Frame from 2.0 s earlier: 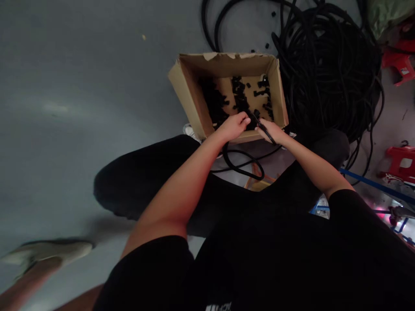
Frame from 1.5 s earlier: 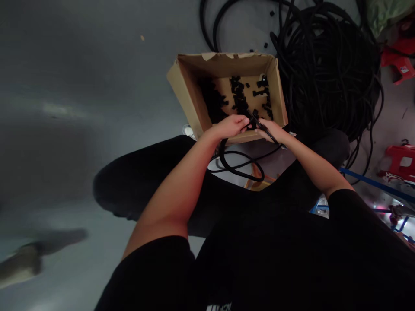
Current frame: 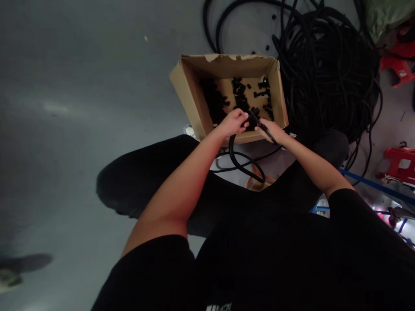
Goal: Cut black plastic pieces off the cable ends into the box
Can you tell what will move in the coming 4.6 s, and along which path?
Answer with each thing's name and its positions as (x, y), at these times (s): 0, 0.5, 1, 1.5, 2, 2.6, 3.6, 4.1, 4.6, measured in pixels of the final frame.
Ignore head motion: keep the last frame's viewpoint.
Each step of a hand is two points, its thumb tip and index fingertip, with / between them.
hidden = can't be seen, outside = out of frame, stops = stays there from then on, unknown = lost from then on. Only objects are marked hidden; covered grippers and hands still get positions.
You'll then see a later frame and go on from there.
long black rubbery cable: (231, 150) (226, 152) (228, 152) (231, 155) (242, 144) (239, 147) (235, 150) (232, 152) (242, 141)
left hand: (250, 116)/(244, 118) (252, 122)/(245, 122) (250, 124)/(246, 125) (251, 126)/(247, 123) (250, 117)/(246, 111) (255, 124)/(247, 117) (254, 125)/(248, 120) (253, 123)/(248, 123) (250, 117)/(247, 114)

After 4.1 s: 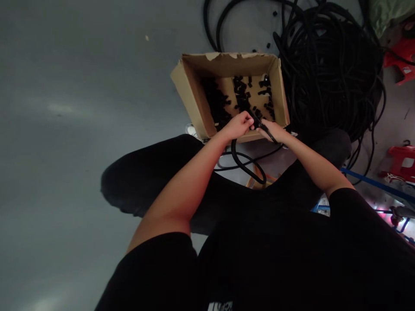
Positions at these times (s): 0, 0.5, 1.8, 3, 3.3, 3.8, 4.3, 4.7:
long black rubbery cable: (233, 151) (243, 140) (235, 150) (242, 148) (242, 148) (241, 148) (234, 150) (232, 150)
left hand: (254, 121)/(249, 122) (251, 116)/(248, 113) (260, 118)/(246, 121) (260, 120)/(249, 117) (259, 120)/(250, 116) (263, 119)/(250, 116) (257, 120)/(249, 118) (257, 124)/(249, 121)

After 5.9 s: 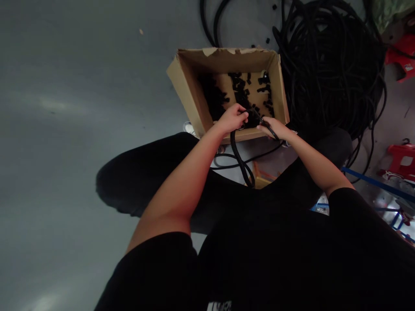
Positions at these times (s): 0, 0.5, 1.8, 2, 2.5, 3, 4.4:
long black rubbery cable: (234, 147) (240, 145) (234, 148) (233, 148) (225, 145) (242, 139) (232, 147)
left hand: (248, 117)/(246, 113) (257, 119)/(248, 115) (256, 121)/(249, 117) (254, 120)/(248, 117) (259, 112)/(251, 121) (255, 109)/(247, 109) (253, 117)/(247, 115)

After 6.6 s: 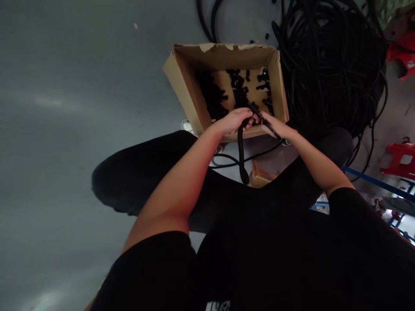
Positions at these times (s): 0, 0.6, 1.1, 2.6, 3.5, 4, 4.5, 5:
long black rubbery cable: (241, 143) (238, 143) (232, 145) (220, 141) (230, 144) (230, 145) (224, 143) (220, 139)

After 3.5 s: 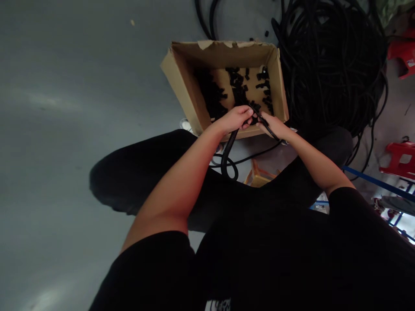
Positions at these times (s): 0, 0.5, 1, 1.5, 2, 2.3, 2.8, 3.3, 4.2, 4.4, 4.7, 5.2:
long black rubbery cable: (230, 143) (229, 144) (223, 142) (219, 138) (219, 138) (226, 135) (231, 140) (234, 141) (225, 139) (225, 140) (223, 137) (223, 135)
left hand: (259, 113)/(252, 117) (256, 119)/(249, 116) (261, 119)/(249, 118) (261, 109)/(254, 119) (261, 106)/(252, 119) (252, 102)/(253, 108) (254, 117)/(246, 109) (259, 117)/(250, 109) (253, 115)/(246, 108) (255, 120)/(248, 115) (252, 117)/(247, 115) (253, 117)/(250, 122)
right hand: (255, 125)/(259, 122) (250, 128)/(259, 125) (254, 130)/(258, 125) (252, 128)/(258, 123) (254, 127)/(262, 123) (254, 123)/(261, 121) (253, 128)/(259, 124) (251, 128)/(258, 123) (247, 118)/(261, 123) (247, 123)/(259, 123) (249, 121)/(263, 125) (252, 126)/(263, 126)

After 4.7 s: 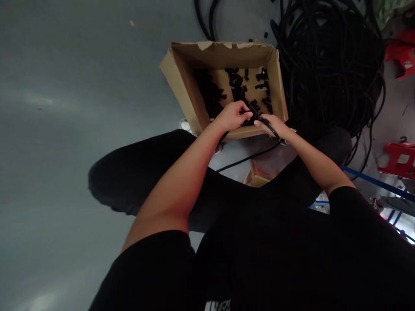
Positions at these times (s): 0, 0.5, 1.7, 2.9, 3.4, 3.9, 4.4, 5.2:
long black rubbery cable: (222, 137) (223, 135) (226, 138) (224, 140) (225, 140) (233, 137) (231, 139) (230, 140)
left hand: (251, 117)/(247, 115) (253, 117)/(249, 122) (260, 114)/(247, 112) (263, 116)/(248, 116) (263, 115)/(253, 123) (256, 113)/(250, 111) (254, 117)/(247, 109) (262, 113)/(249, 111)
right hand: (248, 121)/(262, 125) (252, 126)/(262, 127) (251, 125)/(257, 125) (248, 127)/(259, 125) (250, 129)/(257, 126) (252, 119)/(259, 120) (251, 127)/(260, 122) (251, 125)/(259, 123)

